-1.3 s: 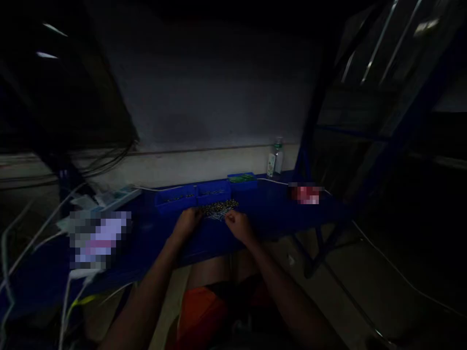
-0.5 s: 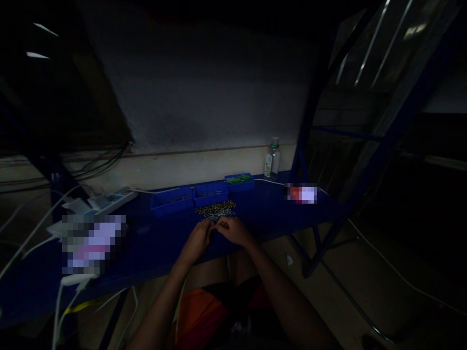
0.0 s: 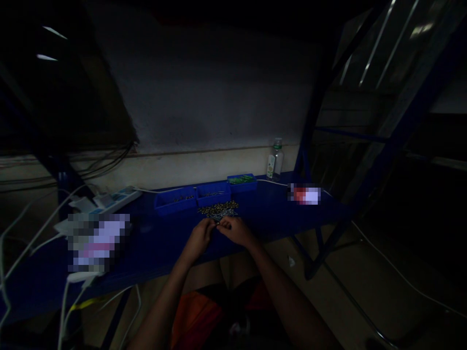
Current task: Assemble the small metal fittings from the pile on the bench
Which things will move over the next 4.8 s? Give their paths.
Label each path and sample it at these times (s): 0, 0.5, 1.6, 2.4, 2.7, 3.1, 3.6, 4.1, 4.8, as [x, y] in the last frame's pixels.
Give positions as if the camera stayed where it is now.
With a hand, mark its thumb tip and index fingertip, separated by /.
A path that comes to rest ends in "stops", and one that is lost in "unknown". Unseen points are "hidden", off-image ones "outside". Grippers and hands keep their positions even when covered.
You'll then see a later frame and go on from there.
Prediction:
small metal fitting: [216, 224] [217, 223] [217, 225] [217, 226] [217, 226] [218, 226] [215, 224] [216, 223] [194, 201]
left hand: [214, 224]/[216, 229] [218, 226]/[221, 228] [218, 227]/[221, 229] [214, 226]/[218, 227] [216, 229]/[219, 229] [217, 229]/[219, 230] [214, 226]/[217, 227] [215, 226]/[217, 226] [192, 204]/[193, 203]

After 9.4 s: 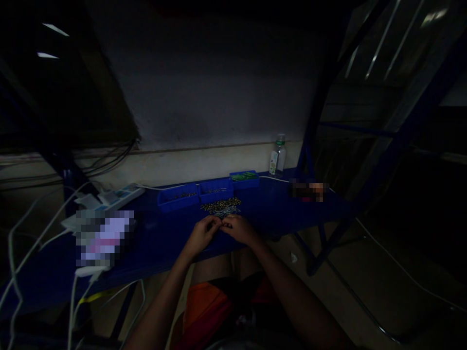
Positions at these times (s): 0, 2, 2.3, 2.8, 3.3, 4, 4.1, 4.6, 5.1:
small metal fitting: hidden hidden [211, 210] [219, 220] stops

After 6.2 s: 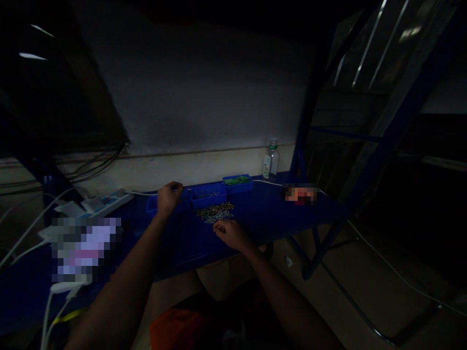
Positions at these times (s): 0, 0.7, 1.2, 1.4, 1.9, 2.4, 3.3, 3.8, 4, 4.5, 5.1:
small metal fitting: hidden hidden hidden hidden [236, 219] [228, 217] [214, 230] stops
left hand: [184, 188]/[185, 187] [202, 230]/[204, 228] [202, 229]/[204, 228] [202, 230]/[205, 228] [201, 230]/[204, 229] [202, 231]/[205, 230] [210, 233]/[213, 231] [210, 231]/[211, 231] [208, 230]/[211, 227] [211, 233]/[212, 227] [209, 232]/[212, 232]
right hand: [216, 229]/[214, 229] [237, 217]/[235, 213] [235, 214]/[235, 217] [238, 213]/[237, 216] [240, 215]/[238, 218] [229, 218]/[228, 220] [218, 230]/[218, 231] [212, 231]/[213, 233] [214, 227]/[213, 229] [215, 227]/[214, 229] [212, 234]/[211, 233]

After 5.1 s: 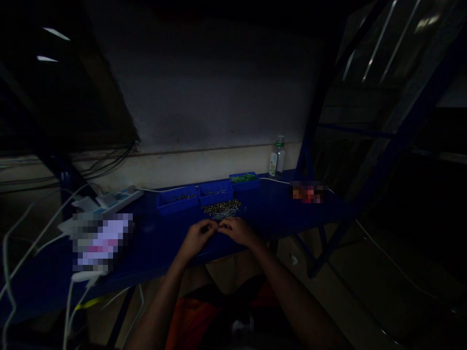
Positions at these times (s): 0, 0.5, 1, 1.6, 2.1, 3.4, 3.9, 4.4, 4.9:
small metal fitting: [218, 226] [219, 225] [219, 225] [220, 227] [218, 226] [219, 223] [206, 194] hidden hidden
left hand: [217, 227]/[219, 227] [218, 229]/[220, 227] [217, 226]/[218, 225] [219, 230]/[222, 228] [216, 227]/[218, 226] [216, 228]/[218, 227] [207, 192]/[203, 189] [214, 228]/[218, 226] [212, 228]/[217, 226]
right hand: [219, 230]/[218, 229] [221, 226]/[220, 228] [222, 227]/[220, 229] [220, 230]/[221, 233] [221, 228]/[220, 230] [224, 220]/[222, 221] [229, 217]/[225, 217] [246, 215]/[240, 213] [247, 211]/[246, 211]

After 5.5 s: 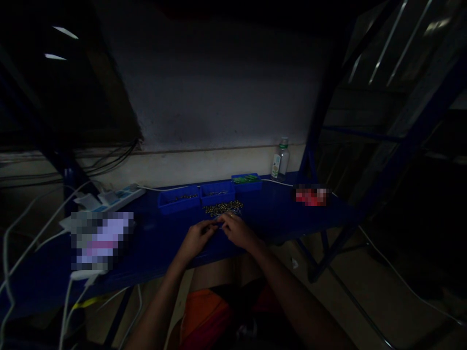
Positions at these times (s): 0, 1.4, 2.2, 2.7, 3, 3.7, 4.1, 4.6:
right hand: [230, 225]/[222, 221] [219, 225]/[218, 228] [219, 227]/[217, 227] [217, 228]/[216, 229] [218, 227]/[217, 228] [218, 230]/[217, 232] [218, 230]/[216, 232] [220, 225]/[218, 227]

